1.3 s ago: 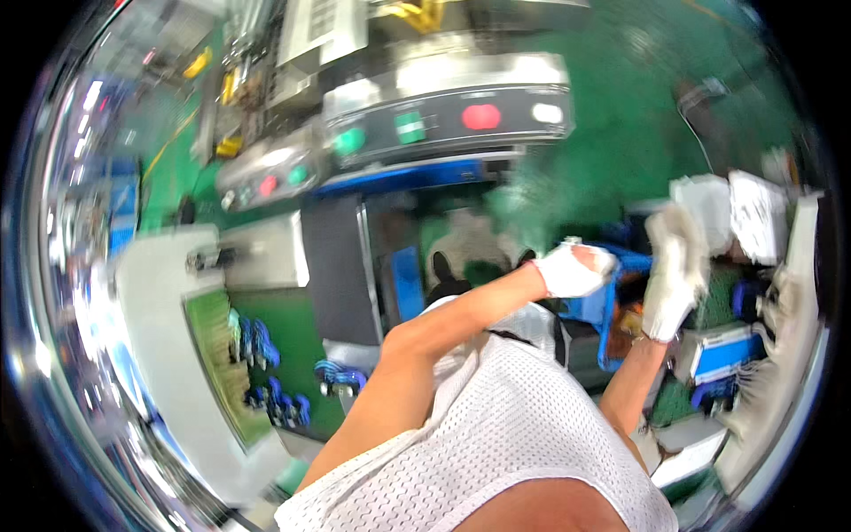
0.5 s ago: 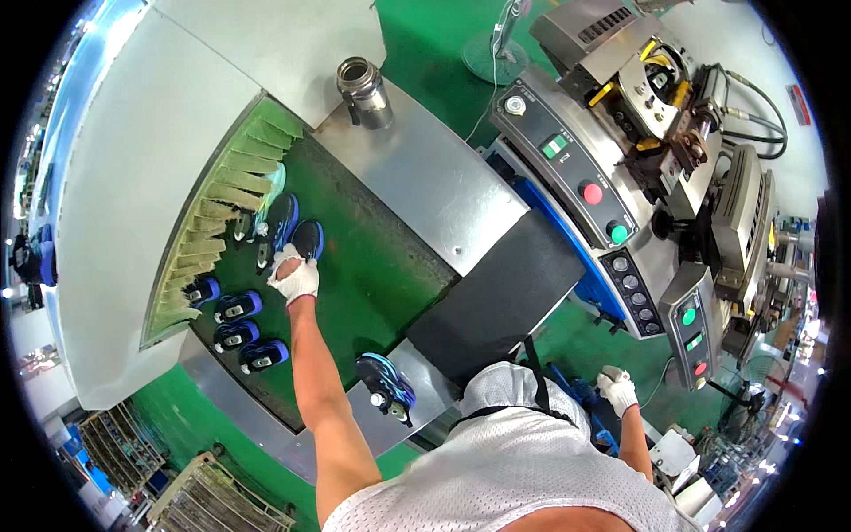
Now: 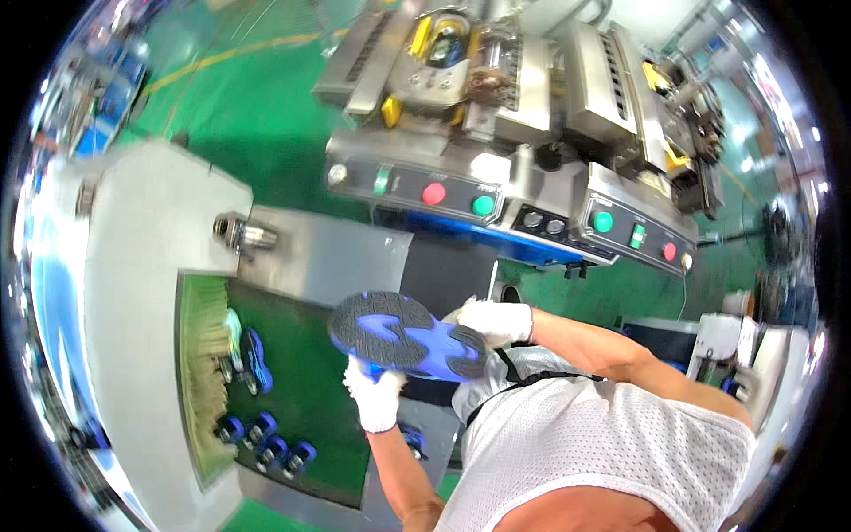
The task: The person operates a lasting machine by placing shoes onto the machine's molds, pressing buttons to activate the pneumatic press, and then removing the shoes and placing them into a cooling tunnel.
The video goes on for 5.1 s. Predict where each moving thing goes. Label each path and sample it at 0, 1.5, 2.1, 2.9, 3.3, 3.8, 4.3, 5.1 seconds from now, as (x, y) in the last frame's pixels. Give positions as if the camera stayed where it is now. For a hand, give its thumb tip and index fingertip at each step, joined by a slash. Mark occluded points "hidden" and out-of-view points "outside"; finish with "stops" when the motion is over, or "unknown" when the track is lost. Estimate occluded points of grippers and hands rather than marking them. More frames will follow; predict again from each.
black and blue sneaker: (406, 338) (434, 48) (456, 28) (419, 60) hidden hidden hidden hidden
black and blue sneaker: (445, 47) (392, 252) (434, 357) (419, 409) (419, 409) (419, 409) hidden hidden
black and blue sneaker: (299, 459) (299, 459) (299, 459) (299, 459) (312, 458) (349, 410) (582, 283) (686, 268)
black and blue sneaker: hidden hidden hidden hidden hidden hidden (704, 136) (619, 122)
left hand: (393, 359)/(377, 336) (391, 277)/(358, 270) (445, 364)/(420, 381) (401, 434)/(376, 442) (301, 464)/(299, 462) (294, 416)/(317, 402) (608, 257)/(610, 242) (621, 115)/(606, 103)
right hand: (450, 333)/(434, 338) (431, 36)/(427, 36) (436, 16)/(436, 23) (506, 251)/(496, 202) (505, 299)/(496, 262) (427, 403)/(417, 354) (571, 293)/(562, 258) (693, 287)/(682, 280)

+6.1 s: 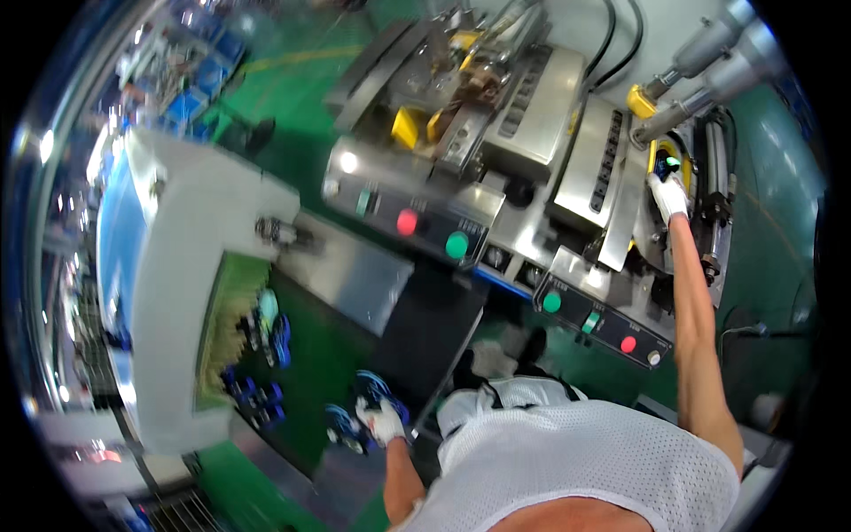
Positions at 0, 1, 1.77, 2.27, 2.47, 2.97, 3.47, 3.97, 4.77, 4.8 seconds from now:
black and blue sneaker: hidden (381, 388) (611, 519) outside outside outside hidden hidden hidden hidden
black and blue sneaker: (380, 398) (360, 405) (624, 499) (693, 515) (683, 515) hidden hidden hidden hidden hidden
black and blue sneaker: (278, 340) (278, 340) (278, 340) (278, 340) (278, 340) (278, 340) (303, 334) (370, 377) (573, 247) (574, 248)
left hand: (382, 400)/(358, 399) (370, 413)/(351, 409) (607, 492)/(634, 472) (675, 519)/(693, 504) (626, 487)/(637, 476) (312, 341)/(304, 338) (312, 340)/(299, 338) (359, 374)/(350, 348) (421, 245)/(407, 218) (420, 239)/(407, 212)
right hand: (652, 174)/(670, 168) (385, 396)/(385, 373) (603, 531)/(613, 526) outside (648, 520)/(659, 523) (559, 415)/(570, 408) (543, 397)/(562, 385) (400, 381)/(395, 370) (596, 292)/(552, 247) (597, 291)/(551, 243)

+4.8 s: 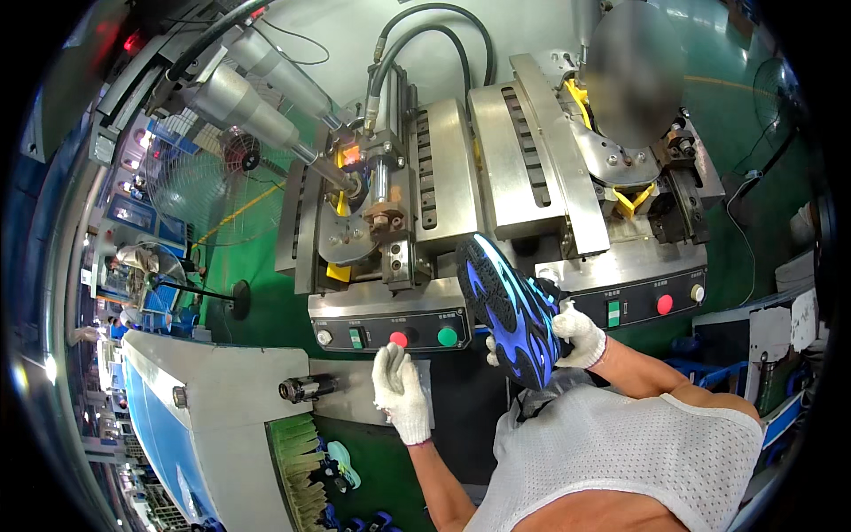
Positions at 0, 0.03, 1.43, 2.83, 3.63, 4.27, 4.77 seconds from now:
black and blue sneaker: (442, 513) (442, 513) (442, 513) (442, 513) (434, 500) (724, 463) (771, 449)
black and blue sneaker: (352, 180) (352, 180) (350, 190) outside (432, 515) (710, 453) hidden
black and blue sneaker: (509, 310) (510, 310) (523, 281) (366, 208) hidden hidden hidden
left hand: (406, 365)/(383, 350) (402, 362)/(379, 346) (354, 198)/(327, 185) (460, 528)/outside (455, 512)/(451, 520) (674, 450)/(683, 410) (781, 405)/(786, 375)
right hand: (554, 328)/(499, 311) (554, 326)/(497, 309) (538, 326)/(533, 297) (480, 313)/(447, 293) (443, 500)/(440, 478) (710, 472)/(726, 453) unknown

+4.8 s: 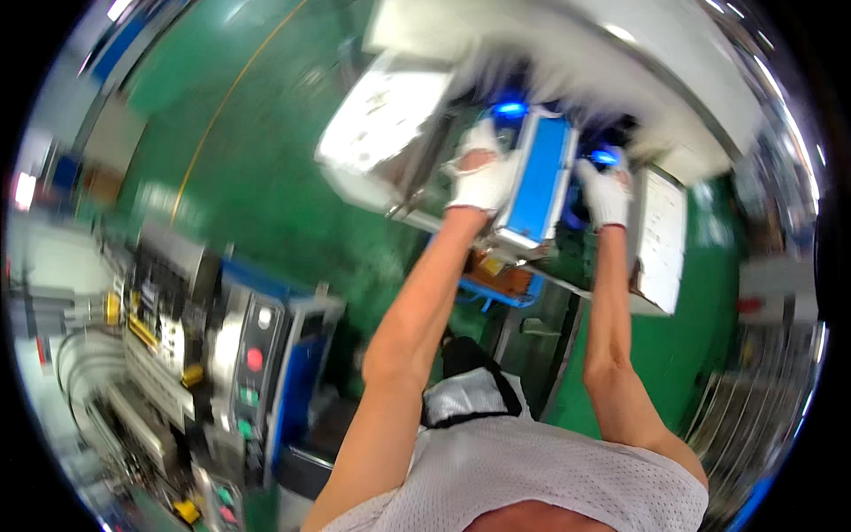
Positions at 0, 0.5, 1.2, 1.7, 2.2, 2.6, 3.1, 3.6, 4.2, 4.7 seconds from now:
black and blue sneaker: (585, 186) (570, 239) hidden hidden hidden hidden hidden hidden hidden hidden
black and blue sneaker: (495, 129) (487, 182) hidden hidden hidden hidden hidden hidden hidden hidden
black and blue sneaker: hidden hidden hidden hidden (117, 358) (146, 291) (133, 319) (333, 501) (382, 500) (394, 499)
black and blue sneaker: outside outside outside outside (228, 446) (210, 336) (147, 304) (154, 247) hidden hidden
left hand: (519, 157)/(489, 129) (348, 513)/(348, 514) outside (411, 526)/(415, 528) (211, 453)/(177, 452) (155, 278)/(147, 289) (142, 331)/(134, 332) (347, 509)/(346, 519) (388, 494)/(395, 507) (377, 531)/outside
right hand: (579, 167)/(607, 162) (339, 321)/(330, 295) (329, 407)/(315, 395) (351, 506)/(333, 498) (253, 433)/(247, 406) (258, 342)/(256, 322) (180, 308)/(189, 294) (159, 270)/(169, 257) (262, 368)/(224, 368) (313, 402)/(277, 388)

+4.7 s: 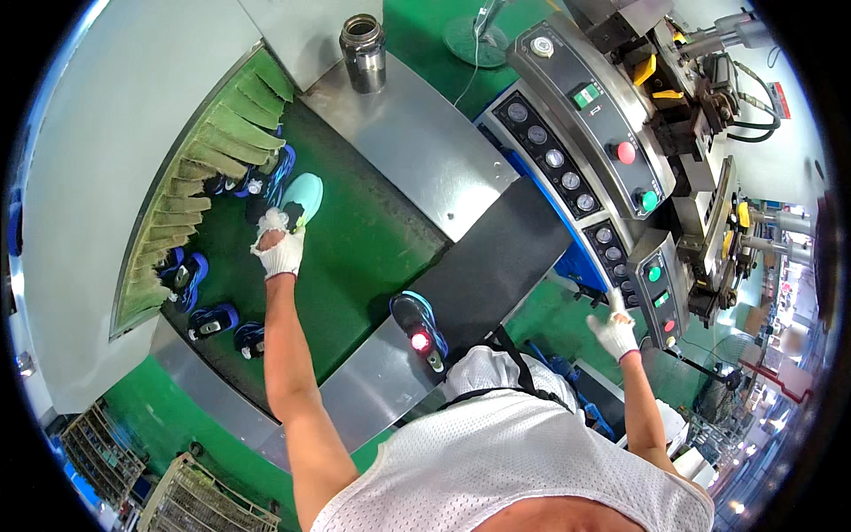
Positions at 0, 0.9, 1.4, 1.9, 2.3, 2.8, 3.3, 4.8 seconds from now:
black and blue sneaker: hidden hidden hidden (703, 84) (703, 84) (657, 64) (689, 99) (386, 343)
mint green sneaker: (295, 206) (627, 270) (697, 245) (707, 239) (706, 231) (698, 240) (688, 95) (665, 73)
left hand: (301, 231)/(279, 215) (568, 230)/(532, 183) (635, 200)/(624, 158) (677, 129)/(693, 110) (646, 69)/(657, 65) (629, 55)/(635, 31) (623, 105)/(605, 49) (405, 352)/(359, 360)
right hand: (592, 321)/(615, 290) (645, 302)/(622, 276) (702, 275)/(695, 240) (714, 271)/(703, 230) (707, 269)/(696, 229) (698, 282)/(685, 251) (694, 106)/(685, 100) (600, 209)/(603, 172)

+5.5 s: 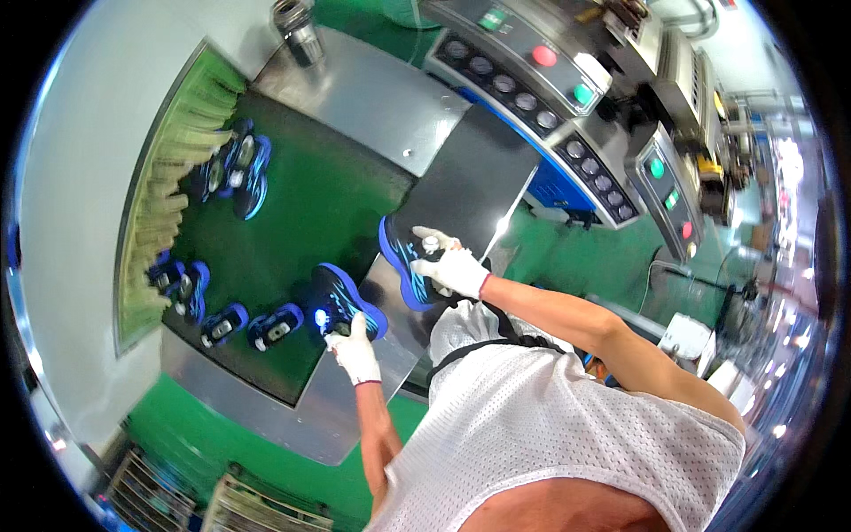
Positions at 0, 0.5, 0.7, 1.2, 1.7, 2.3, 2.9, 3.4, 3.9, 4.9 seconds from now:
black and blue sneaker: (410, 261) (628, 313) (651, 380) (640, 432) (649, 446) hidden hidden hidden hidden hidden
black and blue sneaker: (346, 303) (625, 297) (668, 359) (681, 388) (675, 403) hidden hidden hidden hidden hidden
black and blue sneaker: (727, 119) (727, 119) (727, 119) (727, 119) (727, 119) (727, 119) (727, 119) (727, 119) (669, 111) (433, 272)
black and blue sneaker: (275, 326) (275, 326) (275, 326) (275, 326) (275, 326) (283, 326) (524, 214) (712, 244) (699, 260) (686, 113)
left hand: (362, 312)/(338, 325) (591, 305)/(591, 266) (644, 358)/(655, 328) (667, 398)/(677, 383) (432, 221)/(410, 208) (267, 326)/(263, 330) (499, 221)/(486, 209) (720, 169)/(727, 146) (675, 112)/(666, 91) (421, 280)/(391, 278)
right hand: (419, 267)/(420, 232) (628, 322)/(630, 308) (650, 394)/(651, 392) (649, 432)/(645, 443) (590, 288)/(583, 283) (597, 273)/(598, 272) (592, 224)/(585, 185) (704, 262)/(698, 245) (688, 277)/(682, 268) (683, 116)/(688, 117)

